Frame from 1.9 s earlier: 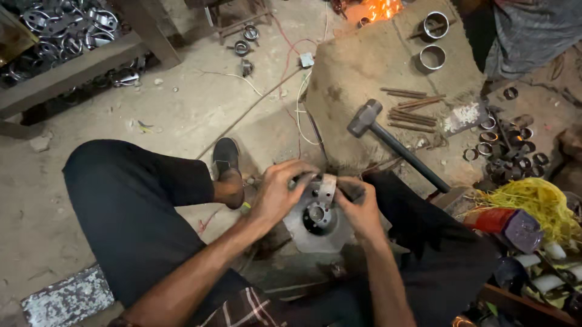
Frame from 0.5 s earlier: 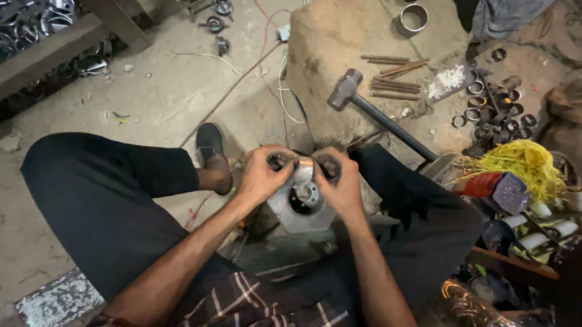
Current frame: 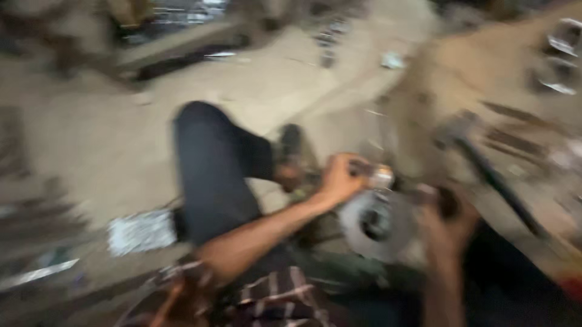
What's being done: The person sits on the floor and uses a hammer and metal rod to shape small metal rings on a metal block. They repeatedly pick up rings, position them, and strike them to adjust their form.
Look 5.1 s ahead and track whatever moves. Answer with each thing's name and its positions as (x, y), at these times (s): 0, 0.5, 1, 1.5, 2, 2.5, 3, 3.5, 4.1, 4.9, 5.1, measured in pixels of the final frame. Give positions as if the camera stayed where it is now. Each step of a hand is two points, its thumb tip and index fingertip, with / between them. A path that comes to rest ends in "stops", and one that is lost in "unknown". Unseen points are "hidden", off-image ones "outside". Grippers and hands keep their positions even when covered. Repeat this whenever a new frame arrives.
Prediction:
wide steel ring with holes: (382, 177) (393, 191) (396, 193) (392, 193) (399, 192) (385, 189) (401, 191) (400, 191) (352, 175) (341, 170) (335, 166)
left hand: (370, 179)/(369, 164) (382, 184)/(388, 172) (386, 184)/(390, 174) (383, 185)/(390, 178) (385, 184)/(388, 174) (379, 194)/(389, 178) (385, 187)/(388, 182) (384, 193)/(393, 182) (342, 161)/(354, 162) (340, 152)/(350, 160) (334, 149)/(343, 158)
right hand: (427, 191)/(429, 190) (399, 199)/(404, 185) (399, 194)/(401, 190) (402, 196)/(403, 187) (399, 192)/(404, 186) (397, 192)/(397, 187) (408, 193)/(407, 187) (406, 192)/(409, 184) (433, 189)/(419, 187) outside outside

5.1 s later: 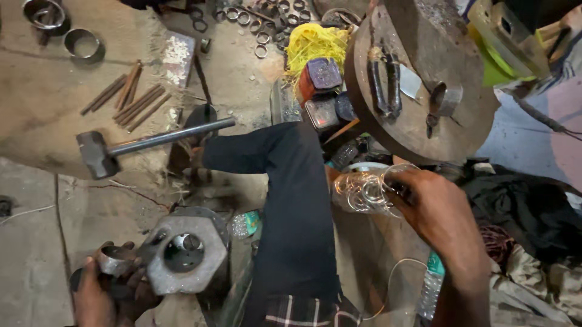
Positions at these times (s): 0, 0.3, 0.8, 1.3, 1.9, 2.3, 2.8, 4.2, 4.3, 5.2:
wide steel ring with holes: (116, 260) (125, 256) (126, 224) (125, 220) (121, 219) (122, 227) (116, 226) (136, 233) (129, 231) (128, 224)
small thin metal ring: hidden hidden hidden (157, 194) (143, 211) (140, 210) (136, 210) (126, 242) (120, 238) (123, 233)
left hand: (89, 260)/(112, 246) (95, 256)/(113, 244) (131, 234)/(116, 217) (127, 235)/(106, 219) (119, 233)/(109, 222) (117, 240)/(107, 229) (109, 240)/(104, 227) (130, 241)/(133, 230) (125, 242)/(128, 231) (122, 235)/(129, 226)
right hand: (393, 199)/(393, 182) (391, 186)/(394, 170) (196, 177)/(196, 166) (154, 187)/(158, 185) (140, 205)/(143, 202) (143, 202)/(142, 198) (141, 206)/(143, 197) (149, 157)/(138, 149) (162, 112)/(138, 104) (152, 209)/(153, 190)

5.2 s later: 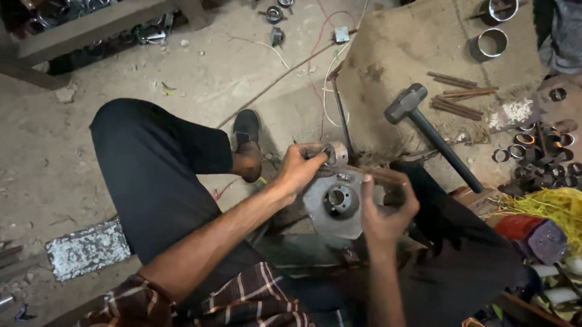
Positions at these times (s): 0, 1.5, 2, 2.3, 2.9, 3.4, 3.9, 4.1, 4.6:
wide steel ring with holes: (336, 153) (341, 154) (345, 153) (343, 153) (342, 152) (337, 151) (344, 149) (349, 152) (350, 150)
small thin metal ring: (326, 153) hidden hidden hidden hidden hidden (339, 149) (345, 151) (346, 151)
short rusty metal rod: (366, 172) (359, 162) (353, 159) (350, 159) (350, 158) (348, 158) (351, 151) stops
left hand: (326, 154)/(333, 153) (333, 158)/(333, 155) (338, 151)/(336, 150) (339, 153)/(339, 152) (338, 153)/(338, 149) (336, 151)/(334, 146) (334, 141)/(330, 134) stops
right hand: (375, 175)/(396, 171) (361, 172)/(366, 158) (349, 168)/(354, 159) (344, 171)/(348, 156) (346, 169)/(349, 158) (345, 170)/(347, 158) (363, 166)/(370, 157) (368, 166)/(374, 159) (362, 166)/(368, 157)

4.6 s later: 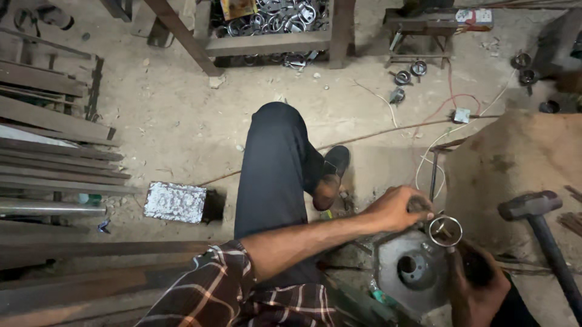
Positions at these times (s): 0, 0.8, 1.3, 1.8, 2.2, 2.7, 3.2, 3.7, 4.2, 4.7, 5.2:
short rusty metal rod: (446, 233) (446, 233) (446, 234) (457, 244) (451, 237) (451, 233) (451, 231) (451, 230) (448, 233) stops
left hand: (431, 218)/(431, 210) (431, 220)/(429, 214) (431, 221)/(430, 214) (431, 221)/(431, 215) (437, 216)/(424, 223) (429, 222)/(433, 214) (431, 220)/(433, 213) (433, 219)/(429, 212) stops
right hand: (453, 251)/(461, 246) (463, 250)/(467, 248) (462, 253)/(465, 250) (463, 251)/(466, 249) (472, 252)/(465, 257) (463, 251)/(468, 250) (465, 249)/(468, 246) (467, 249)/(465, 250) (456, 252)/(465, 247) stops

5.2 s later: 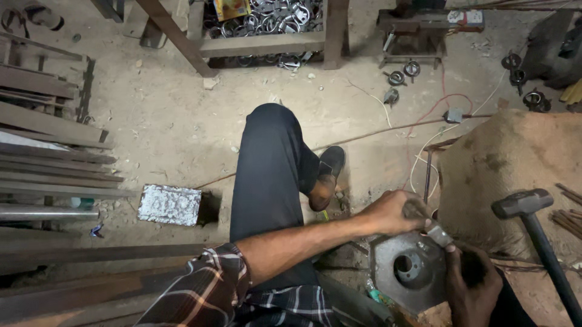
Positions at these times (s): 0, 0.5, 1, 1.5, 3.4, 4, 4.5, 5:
wide steel ring with holes: (438, 234) (415, 229) (362, 170) (489, 39) (480, 76) stops
short rusty metal rod: (424, 232) (416, 231) (368, 169) hidden (476, 81) stops
left hand: (426, 226)/(423, 216) (424, 230)/(422, 217) (380, 176)/(375, 177) (508, 67)/(487, 67) (404, 238)/(404, 221) (405, 237)/(408, 216) (431, 244)/(435, 248) (403, 233)/(402, 250)
right hand: (452, 249)/(454, 250) (446, 249)/(442, 248) (462, 254)/(462, 248) (472, 261)/(470, 250) unknown

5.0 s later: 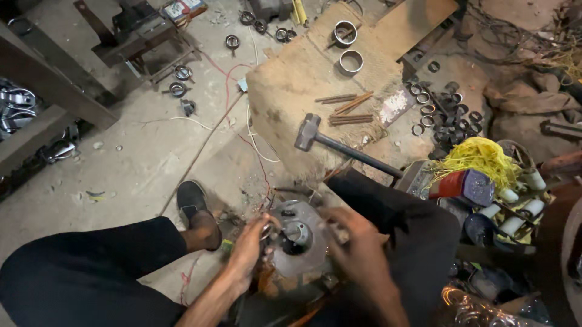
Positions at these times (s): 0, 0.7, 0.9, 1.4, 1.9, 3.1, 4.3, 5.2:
wide steel ring with holes: (350, 62) (351, 62) (353, 66) (281, 212) (280, 212) (249, 209) (260, 196) (256, 196)
small thin metal ring: (269, 229) (266, 231) (265, 231) (263, 232) (257, 222) (235, 213) (243, 207) (231, 211)
left hand: (264, 218)/(276, 229) (240, 208)/(248, 212) (241, 205)/(249, 213) (263, 204)/(279, 219) (282, 221)/(280, 212) (255, 204)/(253, 200) (273, 207)/(264, 182) (270, 209)/(249, 184)
right hand: (323, 227)/(323, 209) (362, 58)/(371, 66) (364, 69)/(368, 75) (296, 208)/(298, 199) (291, 209)/(291, 197) (299, 203)/(298, 183) (351, 163)/(352, 152) (293, 210)/(293, 197)

